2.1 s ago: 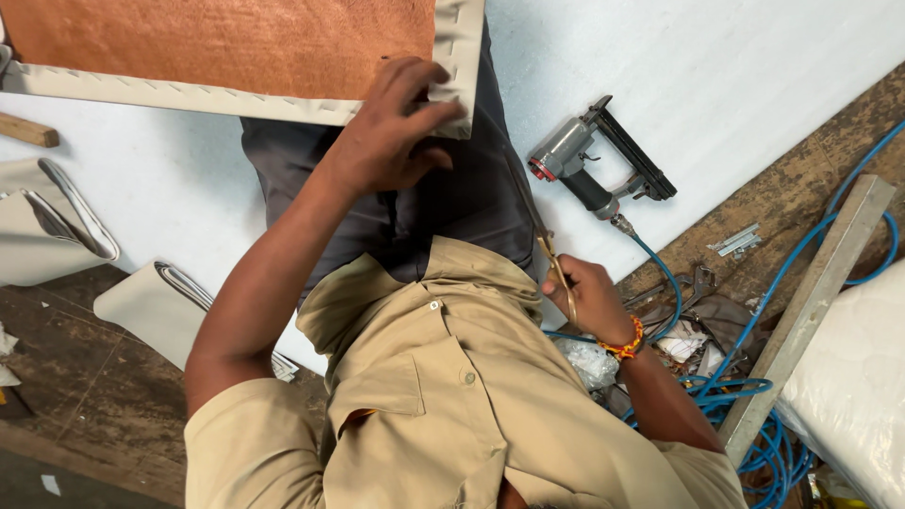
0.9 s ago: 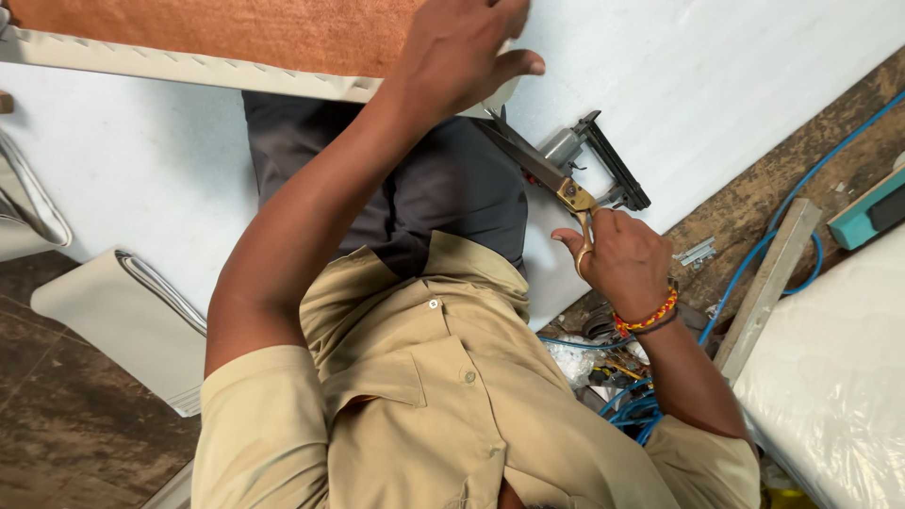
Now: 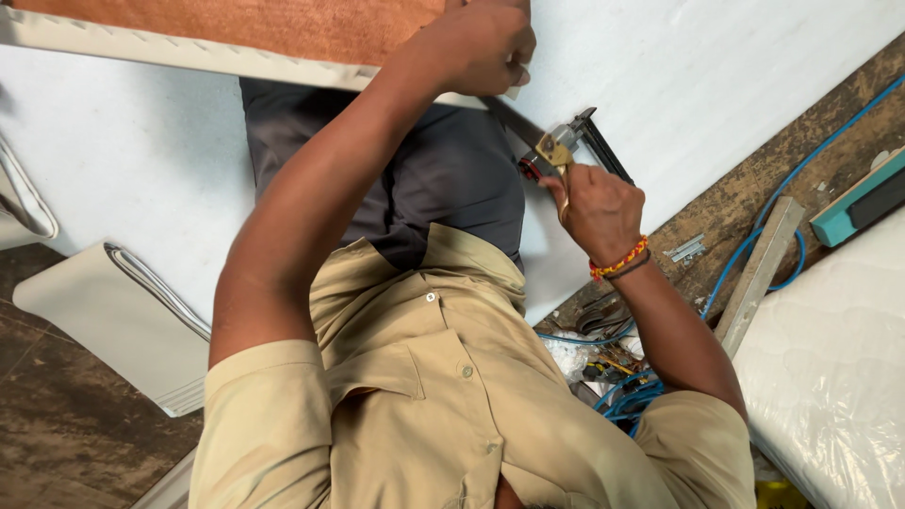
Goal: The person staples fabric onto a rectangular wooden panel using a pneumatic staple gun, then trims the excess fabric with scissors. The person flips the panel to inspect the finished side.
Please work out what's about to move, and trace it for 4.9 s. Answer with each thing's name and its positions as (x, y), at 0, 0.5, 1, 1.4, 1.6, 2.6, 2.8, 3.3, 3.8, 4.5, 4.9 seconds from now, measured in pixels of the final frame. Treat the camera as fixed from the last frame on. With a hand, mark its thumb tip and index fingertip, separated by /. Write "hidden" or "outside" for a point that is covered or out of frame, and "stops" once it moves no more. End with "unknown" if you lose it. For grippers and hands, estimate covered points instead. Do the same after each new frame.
wooden panel edged with beige fabric: (247, 14) outside outside outside outside outside outside outside outside outside outside
large brass-handled scissors: (552, 150) (514, 240) (505, 238) (487, 205) (475, 202) (495, 136) (491, 132) (491, 137) (561, 114) (540, 93) outside
narrow beige fabric strip: hidden (450, 76) (444, 100) (458, 114) (459, 109) (460, 84) (455, 75) (465, 114) (152, 131) hidden hidden
left hand: (509, 79)/(509, 71) (447, 91)/(441, 87) (450, 112)/(434, 114) (466, 131)/(447, 135) (463, 135)/(449, 136) (450, 128)/(436, 135) (441, 120)/(428, 130) (432, 118)/(417, 127) (176, 116)/(168, 130) outside (132, 106)/(137, 100)
right hand: (540, 187)/(576, 193) (556, 268)/(523, 286) (555, 262)/(518, 291) (537, 217)/(500, 259) (509, 215)/(485, 254) (530, 143)/(513, 189) (541, 135)/(504, 183) (525, 140)/(505, 184) (528, 156)/(531, 167) (500, 128)/(500, 138) (579, 32)/(580, 39)

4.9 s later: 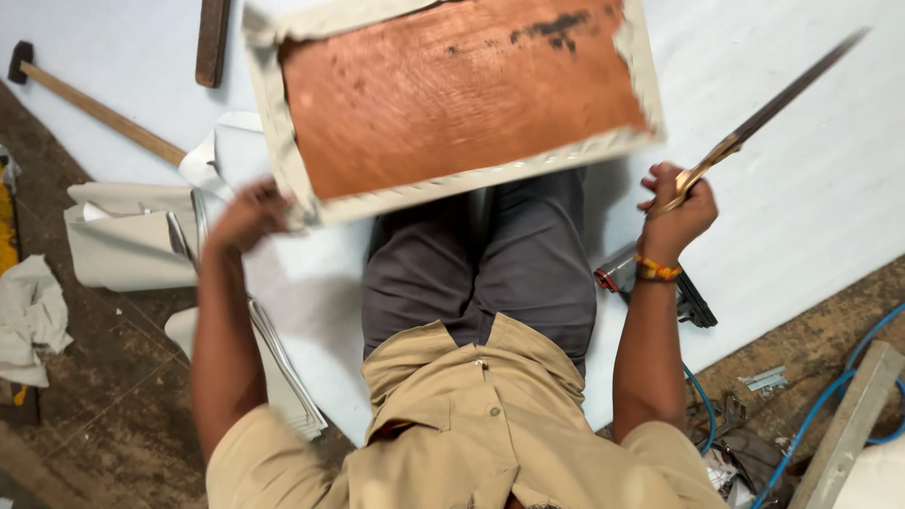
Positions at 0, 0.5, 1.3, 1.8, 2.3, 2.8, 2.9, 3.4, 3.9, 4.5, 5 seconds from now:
wooden panel edged with beige fabric: (455, 92) (471, 135) (498, 166) (484, 179) (479, 183) (464, 197) (462, 197) (467, 196) (474, 201) stops
large brass-handled scissors: (724, 148) (651, 99) (679, 331) (623, 392) (638, 367) (648, 353) (653, 354) (647, 377) (638, 371) (649, 352) (641, 343)
left hand: (298, 190)/(300, 185) (457, 325)/(453, 309) (549, 322)/(539, 317) (570, 290)/(579, 284) (585, 279)/(582, 269) (585, 273)/(583, 263) (586, 271)/(583, 262) (580, 274)/(585, 271) (565, 288)/(560, 276) (577, 271)/(571, 271) (591, 265)/(580, 255)
right hand: (659, 168)/(659, 173) (602, 120)/(601, 129) (650, 350)/(659, 363) (605, 422)/(622, 431) (618, 391)/(653, 410) (637, 377)/(670, 397) (643, 379)/(675, 401) (627, 401)/(665, 418) (618, 392)/(658, 411) (634, 374)/(672, 394) (631, 363)/(661, 382)

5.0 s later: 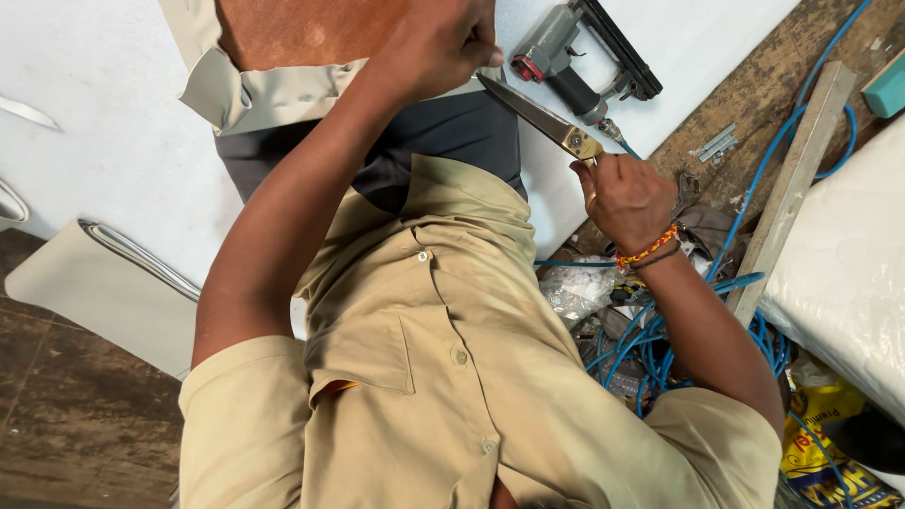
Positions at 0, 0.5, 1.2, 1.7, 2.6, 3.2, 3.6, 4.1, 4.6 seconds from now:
wooden panel edged with beige fabric: (322, 17) (319, 10) (317, 7) (322, 4) (333, 2) outside outside outside outside
large brass-handled scissors: (578, 143) (575, 153) (578, 157) (551, 120) (536, 90) (522, 80) (513, 103) (467, 125) (521, 175)
pointed beige fabric strip: hidden (486, 59) (487, 66) (482, 68) (474, 71) (473, 61) (469, 65) (468, 66) (410, 10)
left hand: (499, 53)/(481, 42) (478, 55)/(475, 37) (476, 65)/(479, 43) (483, 69)/(498, 57) (429, 55)/(441, 49) (414, 71)/(430, 66) (424, 54)/(431, 42) (435, 68)/(436, 45) outside
right hand: (573, 170)/(606, 180) (554, 188)/(601, 191) (558, 190)/(600, 192) (532, 166)/(582, 142) (534, 142)/(585, 107) (527, 131)/(574, 89) (511, 147)/(558, 123) (461, 165)/(501, 158) (514, 221)/(552, 210)

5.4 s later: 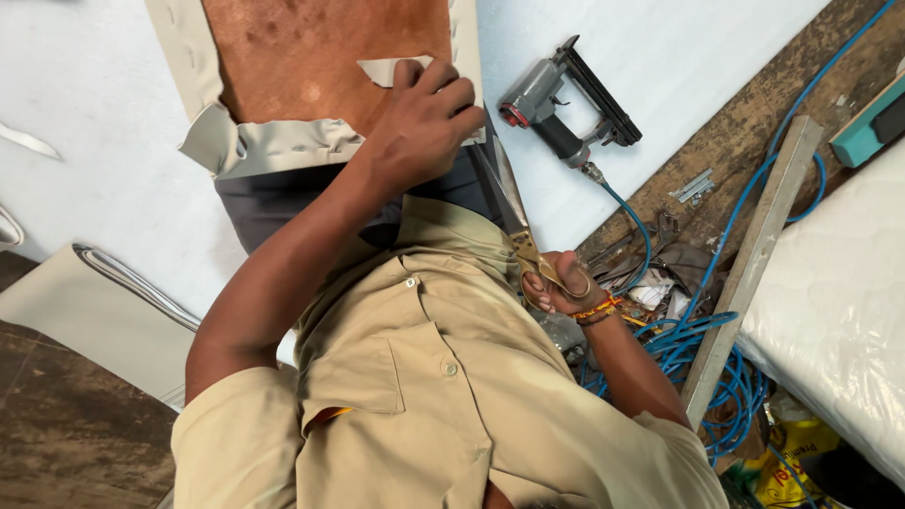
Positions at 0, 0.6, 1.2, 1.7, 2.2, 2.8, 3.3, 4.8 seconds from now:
wooden panel edged with beige fabric: (328, 35) (294, 42) (282, 38) (285, 31) (282, 21) (288, 13) (288, 13) (305, 80)
large brass-handled scissors: (525, 247) (482, 247) (467, 254) (475, 256) (460, 231) (536, 157) (498, 129) (539, 213)
pointed beige fabric strip: (389, 69) (359, 86) (350, 96) (349, 93) (351, 101) hidden hidden hidden
left hand: (466, 125)/(473, 121) (421, 151)/(426, 150) (407, 165)/(407, 158) (400, 159)/(403, 148) (394, 164)/(398, 155) unknown
right hand: (572, 255)/(542, 290) (535, 243)/(516, 288) (502, 259)/(502, 294) (531, 251)/(508, 296) (498, 233)/(494, 275) (540, 182)/(522, 210) (470, 181)/(486, 185) (518, 243)/(562, 253)

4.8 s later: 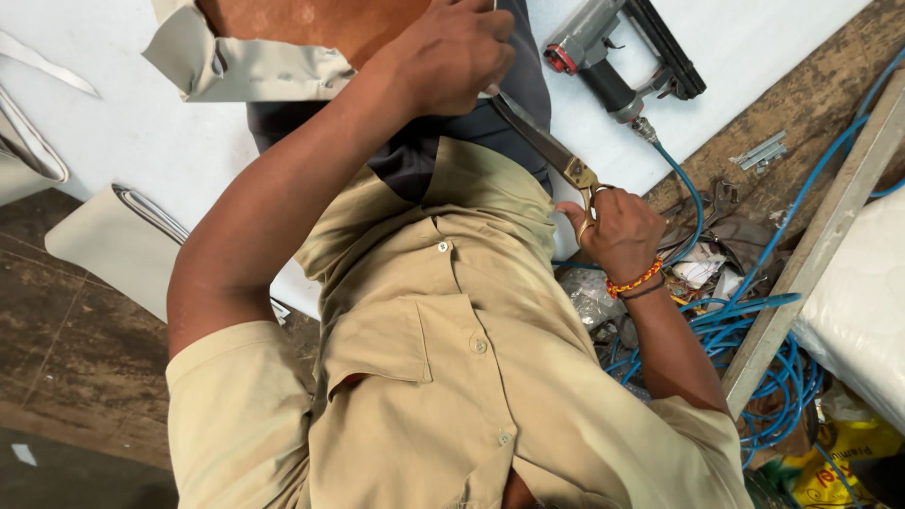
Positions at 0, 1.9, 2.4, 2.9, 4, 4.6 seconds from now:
wooden panel edged with beige fabric: (332, 14) hidden (326, 5) outside outside outside
large brass-handled scissors: (578, 173) (568, 149) (629, 149) (556, 46) outside (622, 62)
right hand: (553, 205)/(600, 218) (559, 173)/(588, 184) (599, 173)/(601, 198) (521, 91)/(520, 107) outside (589, 101)/(614, 119)

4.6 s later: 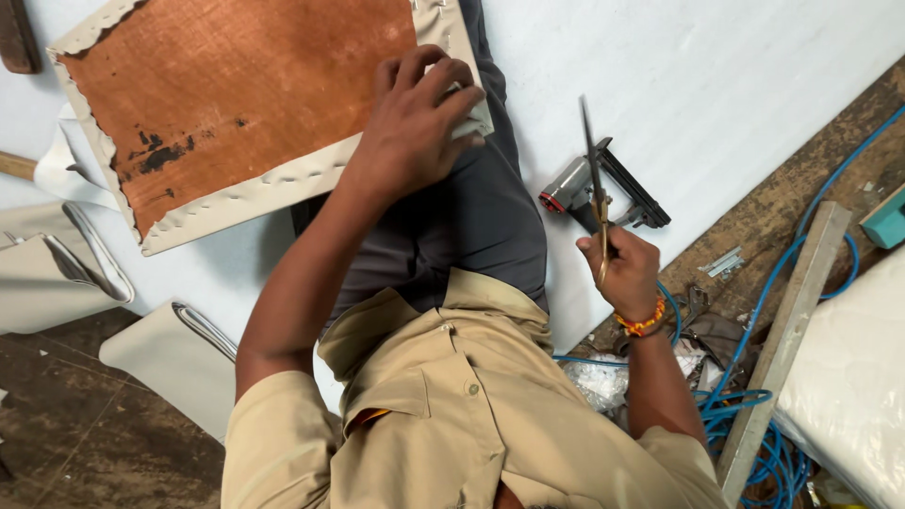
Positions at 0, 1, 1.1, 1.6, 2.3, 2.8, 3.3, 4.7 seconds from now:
wooden panel edged with beige fabric: (262, 85) (252, 112) (251, 113) (244, 114) (245, 110) (241, 109) (247, 113) (243, 116)
large brass-handled scissors: (601, 208) (610, 149) (614, 146) (687, 180) (606, 152) (599, 136) (615, 152) (569, 123)
small beige fabric scrap: hidden (458, 97) (459, 97) (444, 82) (561, 16) outside stops
left hand: (478, 141)/(479, 96) (483, 115)/(476, 107) (484, 113)/(476, 105) (473, 93)/(463, 80) (436, 130)/(427, 134) (449, 97)/(437, 91) (451, 112)/(433, 92) (450, 95)/(474, 56)
right hand: (577, 238)/(598, 248) (616, 180)/(662, 183) (619, 172)/(669, 184) (670, 214)/(735, 231) (603, 189)/(663, 191) (599, 174)/(661, 176) (613, 188)/(675, 191) (574, 170)/(640, 151)

